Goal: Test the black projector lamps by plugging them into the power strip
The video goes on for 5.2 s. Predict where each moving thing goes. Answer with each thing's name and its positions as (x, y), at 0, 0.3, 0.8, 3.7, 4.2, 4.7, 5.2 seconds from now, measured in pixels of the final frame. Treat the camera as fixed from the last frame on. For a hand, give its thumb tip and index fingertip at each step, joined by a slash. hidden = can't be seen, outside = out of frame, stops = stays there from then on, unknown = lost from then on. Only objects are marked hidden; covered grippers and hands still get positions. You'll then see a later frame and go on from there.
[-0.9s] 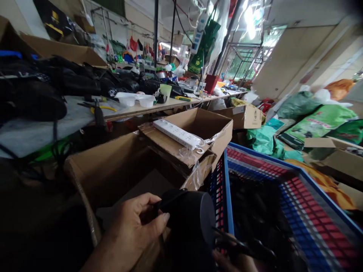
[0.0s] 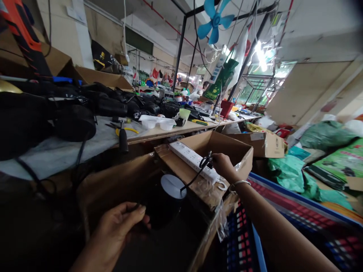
black projector lamp: (167, 200) (173, 190) (181, 177) hidden (146, 261) hidden outside
small mallet with yellow and black head: (123, 134) (123, 134) (123, 134) (121, 137) (170, 123) hidden hidden
left hand: (149, 207)/(144, 210) (157, 200)/(152, 201) (157, 191)/(154, 192) unknown
right hand: (211, 162)/(209, 166) (206, 164)/(207, 169) (206, 165)/(208, 168) (116, 146)/(130, 139) (157, 153)/(163, 150) unknown

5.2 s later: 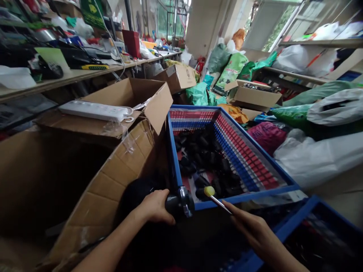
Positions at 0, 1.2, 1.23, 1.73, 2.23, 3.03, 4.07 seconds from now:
black projector lamp: (178, 204) (174, 191) (174, 190) (167, 194) (172, 200) (172, 207) (177, 226)
small mallet with yellow and black head: (221, 205) (226, 187) (227, 187) (214, 185) (208, 200) hidden (188, 192)
left hand: (173, 224)/(169, 203) (171, 207)/(169, 196) (170, 205)/(169, 197) (157, 199)/(165, 203) (167, 217)/(165, 196) (162, 219)/(165, 194) (165, 224)/(174, 187)
right hand: (233, 219)/(222, 201) (228, 201)/(223, 189) (226, 201)/(221, 190) (210, 197)/(211, 206) (218, 213)/(210, 196) unknown

